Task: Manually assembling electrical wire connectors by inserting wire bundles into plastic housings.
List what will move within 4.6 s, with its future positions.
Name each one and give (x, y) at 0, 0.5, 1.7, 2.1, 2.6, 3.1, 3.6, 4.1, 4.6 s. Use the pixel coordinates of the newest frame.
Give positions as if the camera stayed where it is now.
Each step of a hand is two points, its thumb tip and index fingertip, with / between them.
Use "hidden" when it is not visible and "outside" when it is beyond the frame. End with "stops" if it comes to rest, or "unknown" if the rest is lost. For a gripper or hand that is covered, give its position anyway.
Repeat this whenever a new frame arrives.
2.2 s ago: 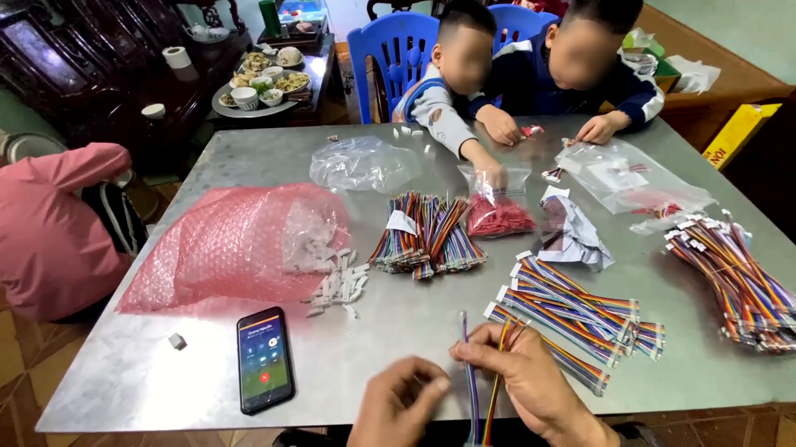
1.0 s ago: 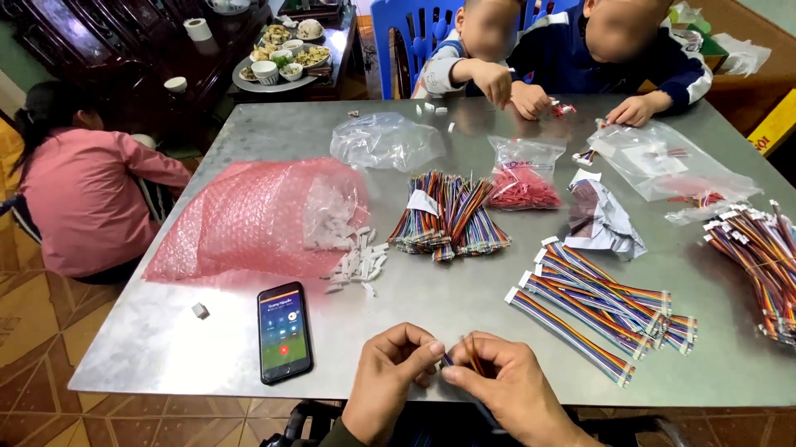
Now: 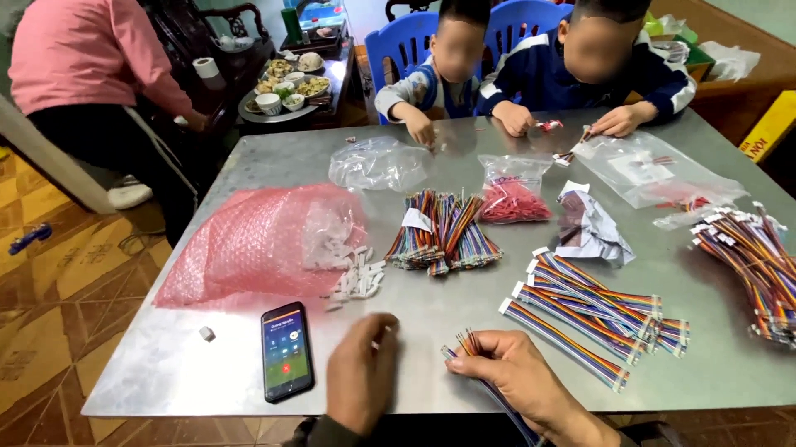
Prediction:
rainbow ribbon wire bundle: (498, 395) (474, 359) (465, 360) (466, 360) (474, 362) (467, 362) (465, 360) stops
white plastic connector housing: (389, 328) (436, 349) (443, 355) (443, 358) (449, 360) (443, 355) stops
left hand: (391, 337)/(395, 328) (438, 351)/(438, 346) (438, 351)/(448, 343) (439, 354)/(449, 345) (446, 366)/(451, 348) (443, 359)/(451, 348) stops
right hand: (448, 362)/(467, 372) (457, 357)/(449, 356) (452, 370)/(470, 385) (453, 372)/(468, 388) (458, 374)/(483, 388) (457, 368)/(468, 385) (455, 367)/(460, 378) (456, 373)/(469, 385) (454, 365)/(458, 380)

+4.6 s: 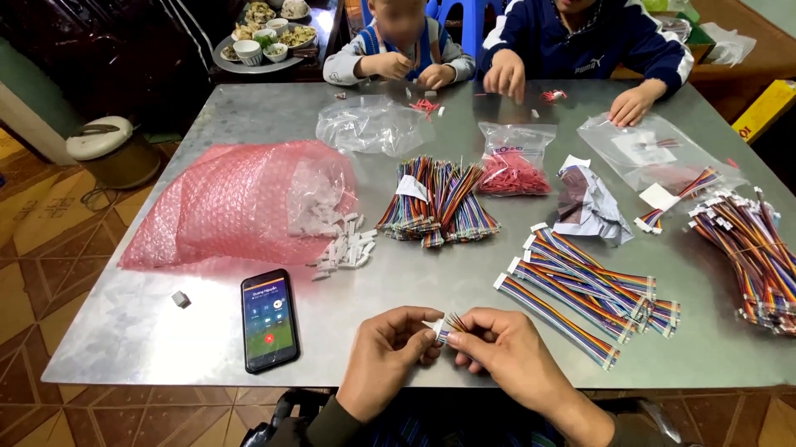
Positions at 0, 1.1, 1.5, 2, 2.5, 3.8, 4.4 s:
rainbow ribbon wire bundle: (455, 328) (451, 327) (449, 331) (450, 329) (451, 325) (459, 307) (489, 358)
white plastic connector housing: (435, 328) (434, 324) (432, 325) (437, 323) (437, 316) (459, 237) (474, 288)
left hand: (435, 330)/(443, 319) (432, 327)/(439, 316) (432, 327)/(439, 319) (437, 322)/(432, 343) (431, 319)/(430, 336) (464, 367)/(453, 384) (489, 390)/(471, 385)
right hand: (447, 336)/(450, 351) (443, 335)/(449, 349) (444, 338)/(445, 353) (439, 336)/(439, 351) (438, 329)/(438, 342) (453, 349)/(465, 360) (485, 312)/(493, 324)

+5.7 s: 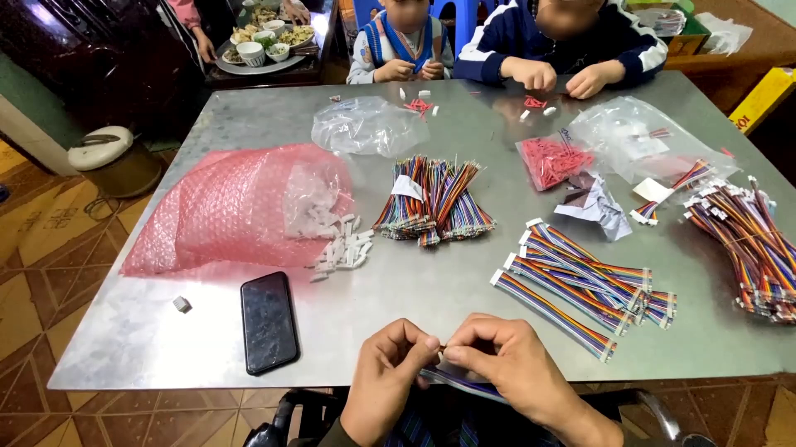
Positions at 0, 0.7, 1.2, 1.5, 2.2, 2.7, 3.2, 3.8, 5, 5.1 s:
left hand: (436, 338)/(432, 355) (437, 335)/(437, 347) (429, 335)/(433, 321) (426, 334)/(433, 322) (430, 336)/(437, 326) (426, 334)/(435, 323) (425, 334)/(434, 323) (426, 335)/(435, 325) (429, 333)/(426, 343) (433, 335)/(429, 345)
right hand: (446, 349)/(450, 363) (447, 341)/(452, 355) (456, 330)/(450, 339) (449, 339)/(445, 350) (448, 337)/(448, 350) (449, 338)/(448, 349) (449, 339)/(448, 351) (449, 337)/(448, 349) (438, 347)/(435, 351) (440, 345)/(438, 357)

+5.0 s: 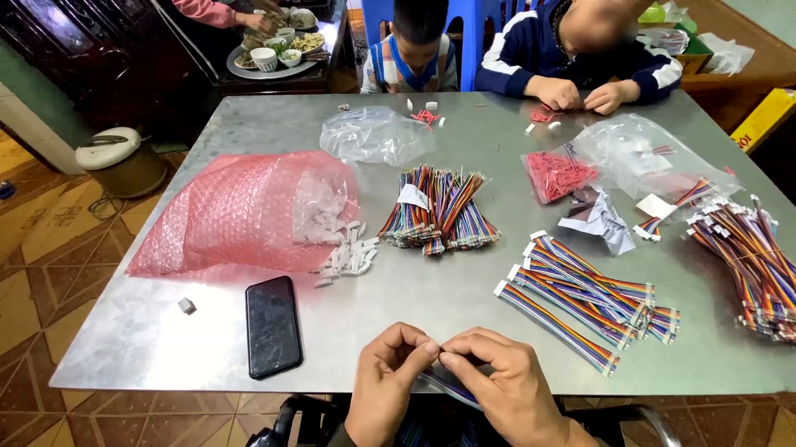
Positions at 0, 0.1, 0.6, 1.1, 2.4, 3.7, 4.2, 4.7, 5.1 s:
rainbow ribbon wire bundle: (463, 394) (463, 395) (489, 393) (478, 401) (477, 401) (461, 367) (460, 361) (455, 359) (457, 353)
left hand: (436, 342)/(432, 352) (439, 345)/(435, 354) (437, 350)/(439, 337) (427, 342)/(431, 327) (426, 340)/(428, 328) (445, 354)/(440, 337) (442, 350)/(439, 334) stops
right hand: (444, 356)/(441, 360) (446, 355)/(445, 366) (462, 336)/(460, 346) (451, 351)/(448, 363) (443, 352)/(443, 362) (457, 348)/(464, 366) (451, 345)/(446, 358) stops

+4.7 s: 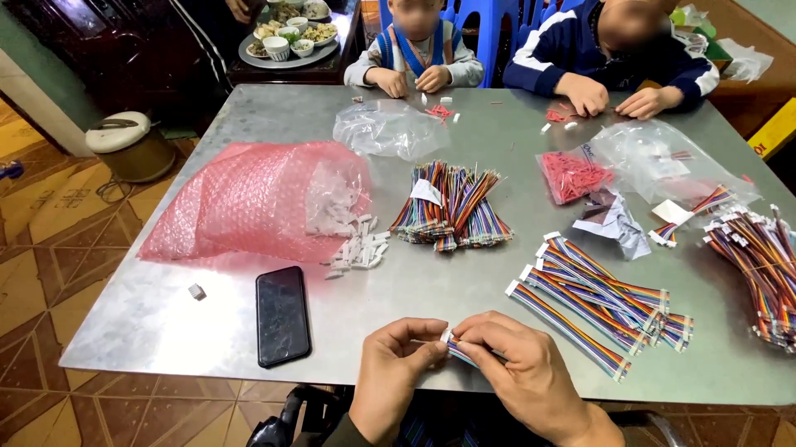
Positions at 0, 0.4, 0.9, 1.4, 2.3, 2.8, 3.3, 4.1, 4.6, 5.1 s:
rainbow ribbon wire bundle: (465, 355) (468, 349) (501, 387) (481, 369) (472, 365) (470, 355) (493, 387) (481, 386) (477, 391) (465, 397)
left hand: (448, 342)/(447, 328) (448, 343)/(447, 326) (450, 346)/(448, 329) (451, 348)/(450, 332) (449, 334)/(449, 351) (445, 332)/(444, 350) (440, 326)/(437, 351) (448, 340)/(449, 319) (442, 327)/(442, 349) (434, 323)/(437, 343)
right hand: (461, 345)/(457, 351) (456, 344)/(461, 353) (459, 348)/(462, 359) (459, 345)/(460, 354) (455, 346)/(449, 355) (453, 349)/(452, 358) (452, 345)/(457, 367) (455, 346)/(457, 360) (452, 352)/(459, 372) (441, 364)/(446, 377)

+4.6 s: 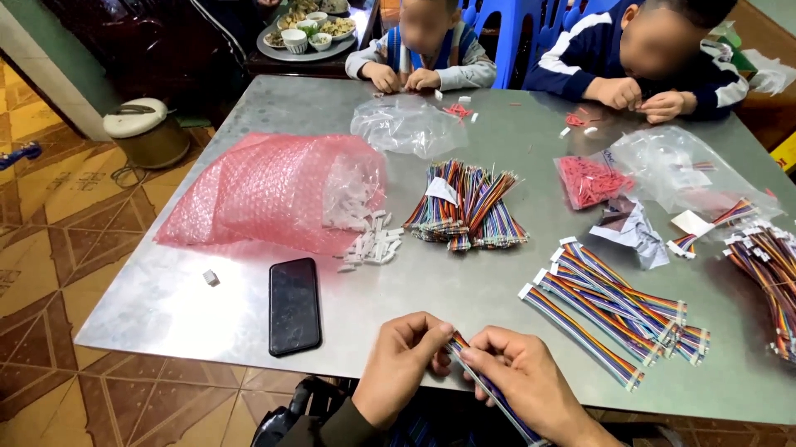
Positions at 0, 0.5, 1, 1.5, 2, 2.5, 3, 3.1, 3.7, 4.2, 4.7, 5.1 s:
rainbow ribbon wire bundle: (493, 390) (480, 395) (536, 330) (586, 328) stops
white plastic connector housing: (450, 332) (445, 329) (491, 292) (522, 278) stops
rainbow ribbon wire bundle: hidden hidden hidden hidden (497, 210) (472, 265) (467, 307) (467, 307) (482, 320) (493, 327) (496, 333) (512, 351)
left hand: (453, 325)/(452, 347) (444, 321)/(446, 341) (436, 308)/(439, 297) (453, 326)/(453, 322) (455, 327)/(454, 323) (455, 332)/(459, 326) (469, 370)/(465, 376) (468, 366)/(462, 378) (467, 371)/(461, 383) (473, 380)/(460, 388) (476, 386)/(455, 391) (490, 414)/(477, 414)
right hand: (461, 351)/(468, 371) (450, 363)/(455, 375) (513, 321)/(514, 329) (500, 229)/(519, 217) (506, 211)/(507, 201) (473, 299)/(479, 308) (463, 360)/(472, 369) (463, 359)/(472, 370) (456, 366)/(457, 361) (461, 364)/(470, 372) (468, 355)/(485, 368) (509, 319)/(522, 326)

